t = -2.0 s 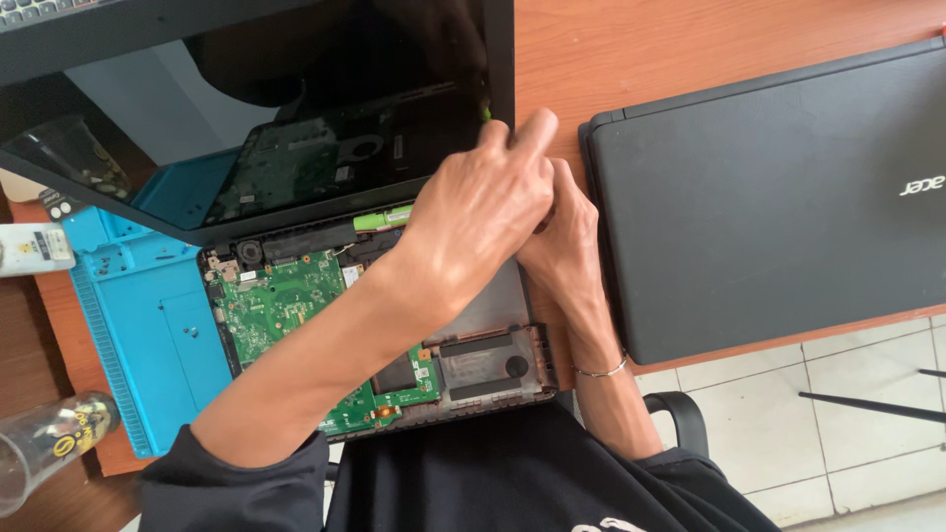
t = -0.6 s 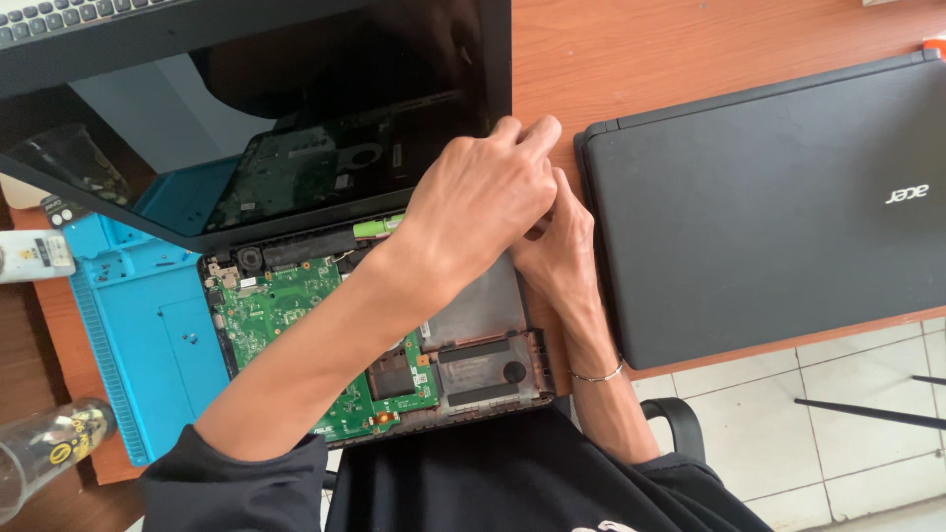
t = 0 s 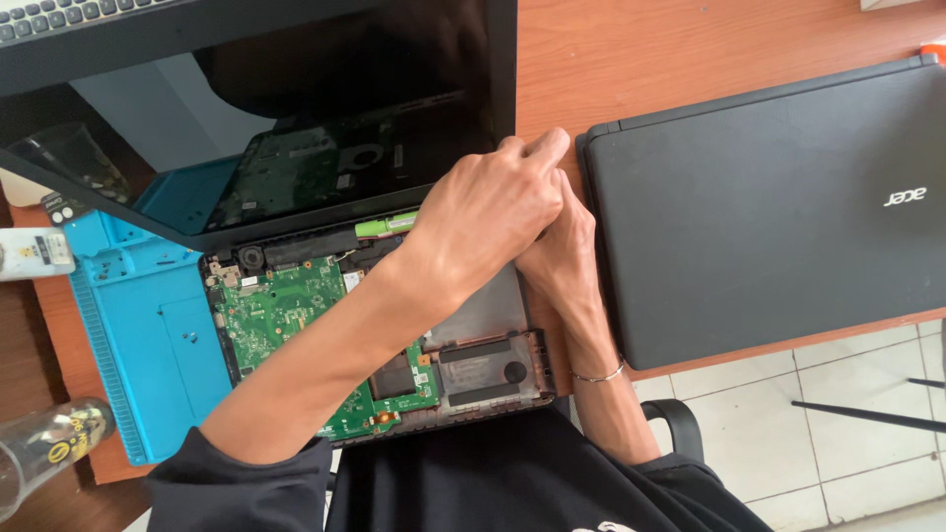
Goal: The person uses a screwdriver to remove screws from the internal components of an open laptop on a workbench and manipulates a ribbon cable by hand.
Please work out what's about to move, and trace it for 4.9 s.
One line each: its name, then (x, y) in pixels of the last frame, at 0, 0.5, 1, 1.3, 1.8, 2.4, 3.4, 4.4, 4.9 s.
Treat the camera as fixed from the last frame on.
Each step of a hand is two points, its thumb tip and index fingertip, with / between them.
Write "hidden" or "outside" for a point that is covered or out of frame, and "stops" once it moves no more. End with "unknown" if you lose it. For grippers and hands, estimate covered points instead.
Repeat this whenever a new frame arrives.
green precision screwdriver: hidden hidden hidden hidden hidden hidden hidden (258, 303) (113, 393)
left hand: (520, 189)/(516, 186) (514, 176)/(512, 175) (520, 185)/(515, 187) (513, 185)/(509, 182) (503, 185)/(504, 184) (500, 193)/(501, 184) (487, 191)/(488, 180) (256, 304)/(243, 300) (100, 400)/(102, 401)
right hand: (495, 211)/(525, 178) (501, 214)/(527, 168) (499, 213)/(524, 176) (501, 213)/(526, 187) (503, 216)/(526, 182) (502, 218)/(523, 182) (499, 215)/(520, 180) (354, 300)/(348, 270) (249, 336)/(243, 323)

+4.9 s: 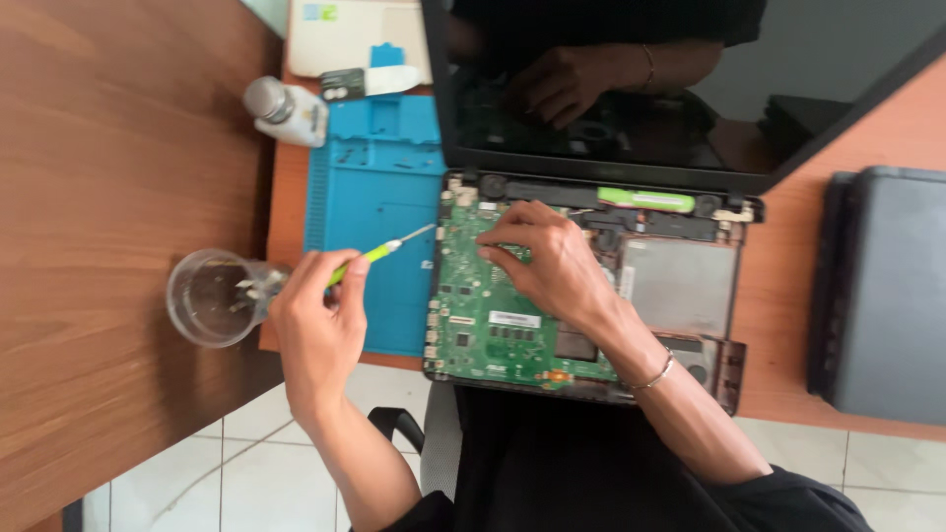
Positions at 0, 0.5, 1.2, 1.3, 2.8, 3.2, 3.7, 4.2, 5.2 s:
green precision screwdriver: (370, 257) (347, 275) (353, 271) (354, 270) (339, 225) (327, 193) (325, 206) (362, 259) (560, 260)
left hand: (362, 259)/(356, 261) (339, 286)/(338, 286) (346, 280)/(342, 280) (346, 278)/(344, 279) (342, 233)/(325, 215) (330, 199)/(318, 182) (327, 213)/(316, 198) (360, 262)/(353, 245) (564, 266)/(564, 251)
right hand: (486, 253)/(484, 240) (421, 239)/(414, 229) (441, 224)/(419, 195) (446, 214)/(432, 183) (416, 204)/(410, 174) (407, 198)/(400, 167) (404, 199)/(396, 163) (420, 217)/(411, 184) (623, 269)/(611, 252)

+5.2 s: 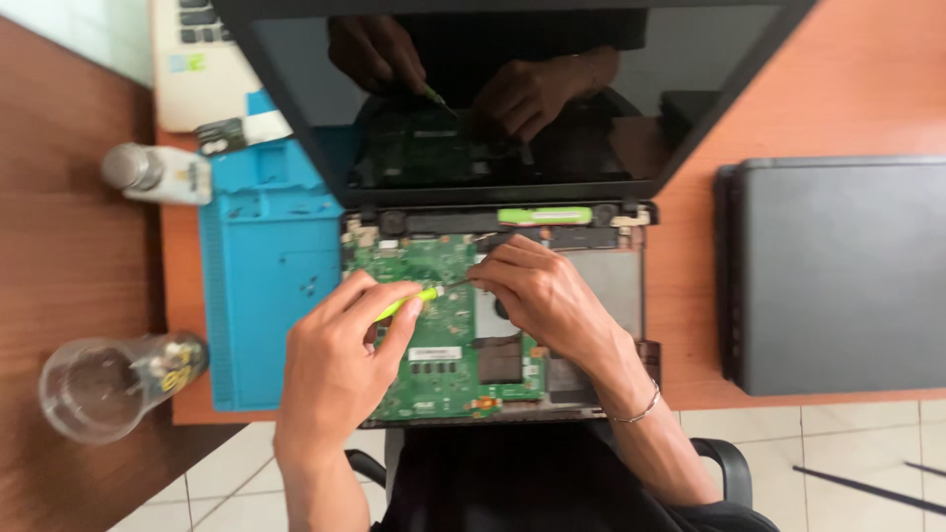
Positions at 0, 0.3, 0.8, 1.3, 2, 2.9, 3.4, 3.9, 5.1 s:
green precision screwdriver: (414, 299) (490, 273) (587, 224) (624, 215) (633, 215) hidden hidden hidden hidden
left hand: (419, 303)/(416, 289) (492, 278)/(480, 271) (588, 229)/(572, 228) (622, 220)/(604, 214) (629, 217)/(614, 212) (628, 219)/(632, 207) (623, 220)/(630, 208) (614, 212)/(619, 196) (604, 217)/(610, 202)
right hand: (491, 289)/(475, 275) (536, 287)/(534, 257) (612, 238)/(646, 189) (596, 243)/(634, 189) (593, 244)/(632, 188) (611, 244)/(634, 190) (606, 245)/(625, 199) (610, 246)/(635, 193) (610, 247)/(632, 194)

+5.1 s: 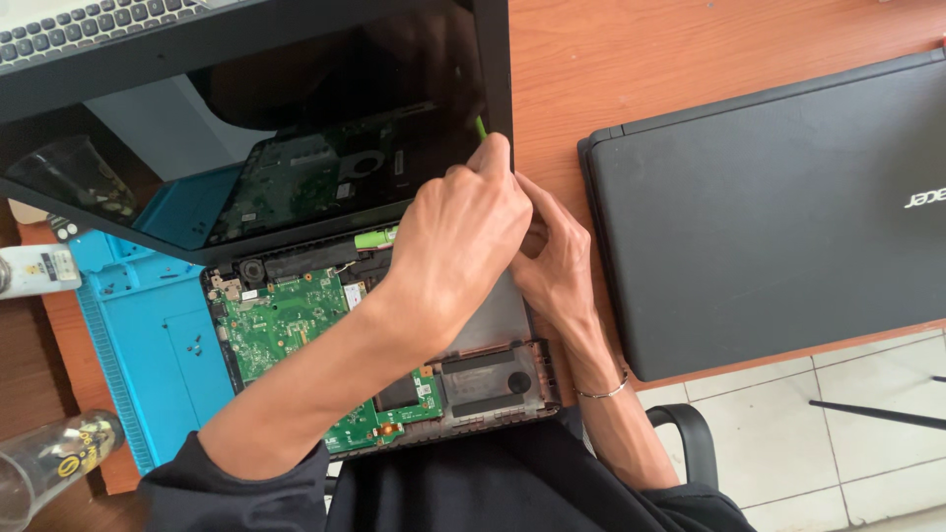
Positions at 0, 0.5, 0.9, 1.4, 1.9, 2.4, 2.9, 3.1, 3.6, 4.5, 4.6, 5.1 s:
left hand: (473, 212)/(475, 196) (481, 200)/(478, 185) (498, 205)/(498, 195) (504, 212)/(505, 207) (499, 209)/(498, 206) (488, 206)/(489, 201) (496, 200)/(499, 187) (482, 198)/(484, 185) (500, 205)/(505, 198) (514, 205)/(515, 196) (518, 201)/(514, 194) (503, 203)/(502, 195)
right hand: (498, 237)/(513, 177) (497, 236)/(510, 187) (492, 233)/(510, 198) (496, 235)/(513, 198) (497, 234)/(512, 204) (498, 238)/(512, 196) (500, 237)/(513, 199) (498, 237)/(514, 187) (502, 236)/(514, 203) (501, 235)/(514, 211) (502, 234)/(516, 210) (493, 241)/(513, 192)

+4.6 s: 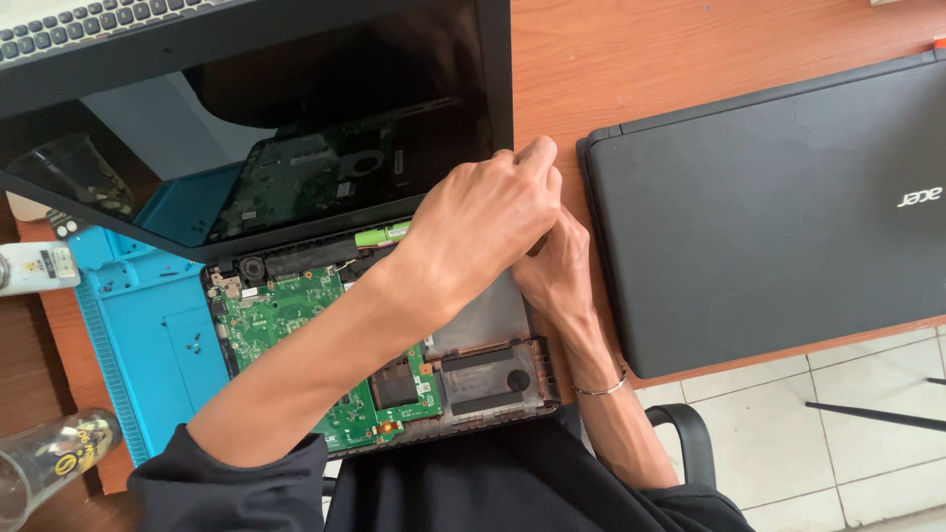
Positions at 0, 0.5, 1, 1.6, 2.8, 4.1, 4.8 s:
left hand: (518, 199)/(514, 192) (503, 201)/(502, 193) (503, 201)/(502, 188) (508, 197)/(505, 188) (492, 202)/(499, 187) (480, 202)/(482, 184) (451, 216)/(456, 193)
right hand: (502, 233)/(516, 209) (493, 239)/(513, 190) (500, 241)/(514, 198) (498, 240)/(512, 195) (496, 238)/(509, 192) (493, 234)/(514, 175) (496, 239)/(515, 167)

